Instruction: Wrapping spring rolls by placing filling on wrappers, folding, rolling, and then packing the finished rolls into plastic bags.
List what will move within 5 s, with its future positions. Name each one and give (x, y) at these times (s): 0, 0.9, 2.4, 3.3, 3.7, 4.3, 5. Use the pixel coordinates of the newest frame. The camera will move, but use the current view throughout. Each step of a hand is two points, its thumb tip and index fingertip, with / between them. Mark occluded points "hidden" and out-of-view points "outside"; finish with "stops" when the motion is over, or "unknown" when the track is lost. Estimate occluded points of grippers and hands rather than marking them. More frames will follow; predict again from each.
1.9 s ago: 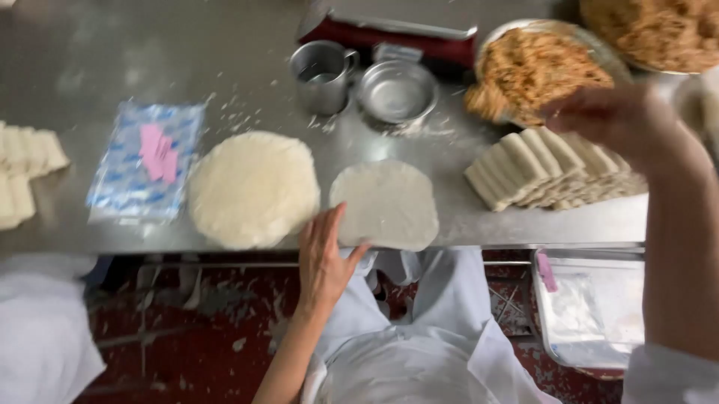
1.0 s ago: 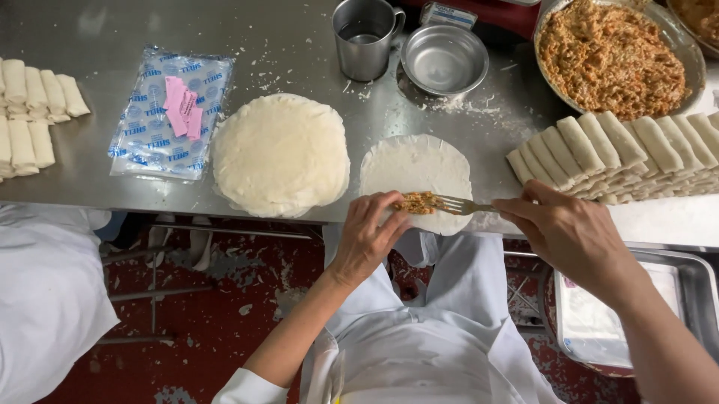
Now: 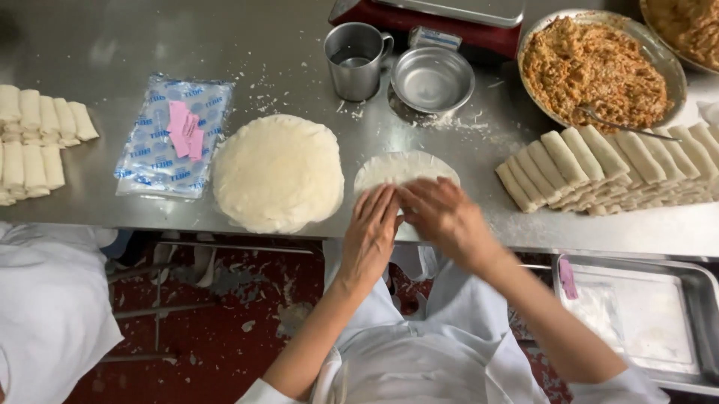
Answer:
thin spring roll wrapper / roll: (407, 182) (412, 183) (407, 177) (406, 183) (407, 175) (410, 172) (412, 163)
left hand: (403, 219)/(400, 197) (375, 197)/(373, 198) (406, 212)/(412, 192) (394, 212)/(410, 165) (390, 191)/(400, 171) (395, 184)/(404, 171) (416, 176)/(418, 160)
right hand: (401, 214)/(397, 190) (389, 205)/(386, 174) (418, 146)/(419, 123) (413, 202)/(414, 181) (422, 200)/(415, 186) (422, 183)/(415, 175) (426, 171)/(422, 161)

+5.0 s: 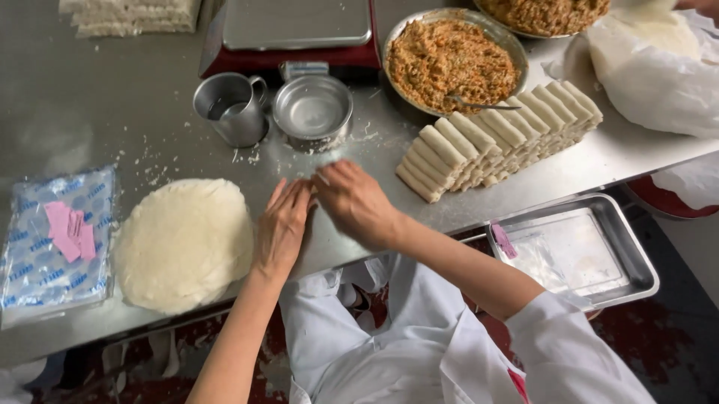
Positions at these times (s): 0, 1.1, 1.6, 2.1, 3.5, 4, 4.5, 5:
thin spring roll wrapper / roll: (313, 189) (505, 181) (523, 131) hidden hidden hidden hidden hidden
thin bunch of round wrappers: hidden hidden hidden hidden (157, 265) (189, 263) (210, 246) (233, 205)
left hand: (315, 202)/(312, 186) (448, 228)/(423, 166) (368, 263)/(371, 234) (195, 329)/(186, 310) (167, 324)/(145, 304) (157, 315)/(168, 312) (134, 266)/(146, 264) (178, 235)/(166, 207)
right hand: (318, 196)/(311, 188) (536, 201)/(530, 182) (517, 133)/(522, 132) unknown

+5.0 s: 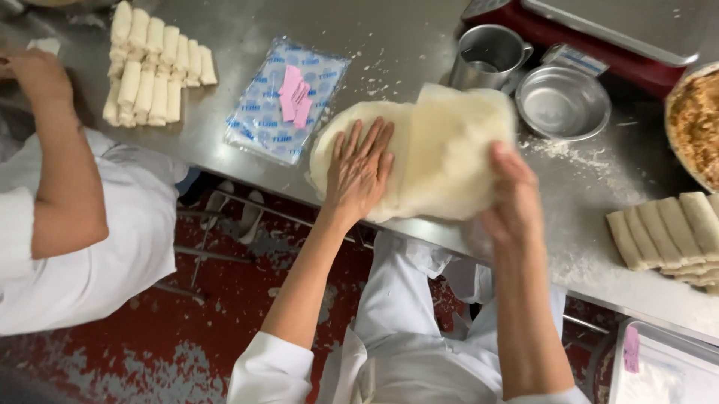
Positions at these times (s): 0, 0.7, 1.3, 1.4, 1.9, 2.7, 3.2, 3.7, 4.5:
thin spring roll wrapper / roll: hidden hidden hidden hidden (487, 217) (487, 200) (504, 203) (437, 133) (568, 212)
thin bunch of round wrappers: (458, 155) (472, 202) (447, 206) (461, 207) (489, 222) (490, 228) (483, 230) (381, 159) hidden
left hand: (392, 152)/(391, 122) (404, 231)/(417, 222) (423, 217)/(451, 214) (409, 204)/(443, 198) (434, 244)/(435, 242) (447, 242)/(438, 235) (458, 232)/(453, 215) (357, 124)/(349, 114) (517, 191)/(505, 144)
right hand: (499, 143)/(487, 138) (434, 258)/(439, 233) (477, 255)/(467, 254) (525, 247)/(505, 246) (454, 257)/(455, 246) (495, 227)/(491, 226) (522, 217)/(528, 207) (475, 108)/(474, 120) (612, 156)/(593, 175)

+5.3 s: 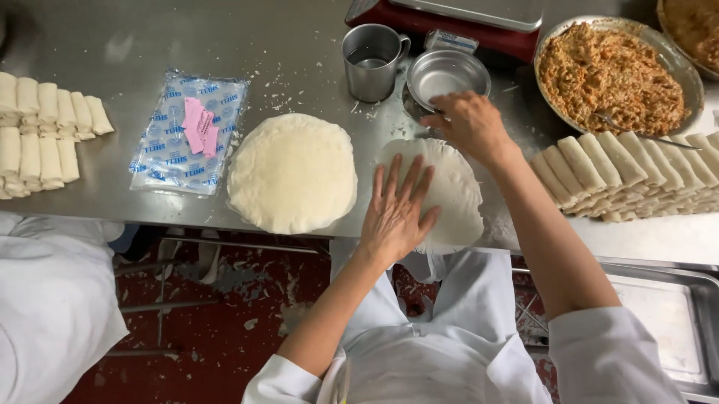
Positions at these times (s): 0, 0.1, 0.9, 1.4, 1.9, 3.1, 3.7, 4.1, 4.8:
metal fork: (640, 132) (640, 132) (640, 132) (640, 132) (651, 109) (672, 62) (683, 61) (488, 197) (478, 211)
left hand: (441, 205)/(432, 168) (440, 208)/(435, 170) (434, 229)/(435, 203) (415, 241)/(415, 194) (408, 244)/(407, 187) (439, 229)/(441, 186) (429, 238)/(430, 193) (423, 241)/(391, 214) (435, 239)/(426, 200)
right hand: (427, 119)/(435, 103) (424, 121)/(432, 103) (382, 175)/(374, 144) (599, 97)/(606, 109) (648, 118)/(669, 130) (677, 64)/(668, 67) (689, 81)/(687, 70) (500, 212)/(493, 198) (510, 217)/(495, 206)

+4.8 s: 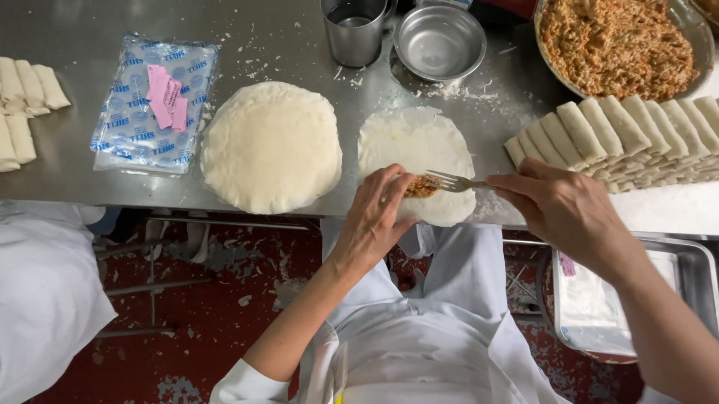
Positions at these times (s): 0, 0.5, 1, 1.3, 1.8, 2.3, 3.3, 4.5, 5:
metal fork: (470, 184) (555, 135) (634, 89) stops
thin spring roll wrapper / roll: (416, 165) (426, 151) (413, 150) (412, 153) (414, 145) (425, 143) (412, 142) (408, 124) (410, 105)
left hand: (423, 215)/(413, 174) (410, 159)/(401, 154) (403, 191)/(408, 170) (376, 175)/(377, 172) (369, 174)/(370, 171) (403, 166)/(410, 143) (395, 154)/(405, 148) (395, 121)/(396, 119) (398, 113)/(404, 99)
right hand: (503, 190)/(488, 178) (687, 66)/(668, 72) (417, 190)/(409, 163) (455, 173)/(451, 145) (394, 180)/(381, 154) (453, 169)/(445, 156) (418, 153)/(419, 142) (422, 119)/(422, 113) (422, 117)/(418, 100)

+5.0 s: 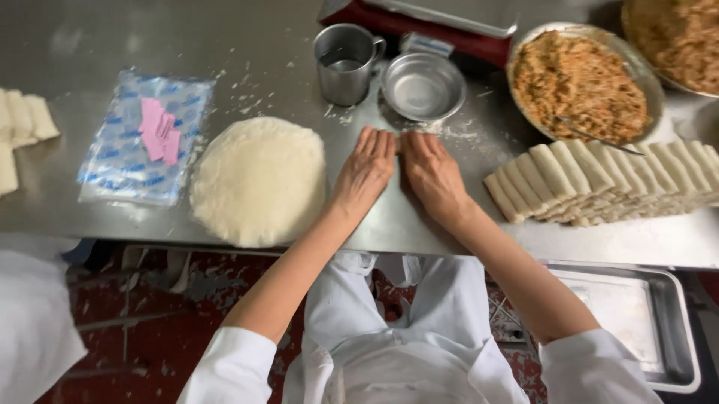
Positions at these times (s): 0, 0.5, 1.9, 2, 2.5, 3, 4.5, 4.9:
thin spring roll wrapper / roll: (398, 141) (414, 234) (482, 245) (493, 230) (584, 143) hidden hidden hidden
left hand: (387, 150)/(392, 137) (404, 244)/(421, 218) (492, 246)/(495, 214) (488, 235)/(481, 190) (334, 241)/(338, 208) (212, 254)/(182, 224) (402, 257)/(391, 257) (400, 259)/(386, 259)
right hand: (409, 154)/(405, 138) (428, 240)/(424, 218) (477, 264)/(474, 242) (500, 248)/(503, 229) (589, 145)/(597, 152) unknown

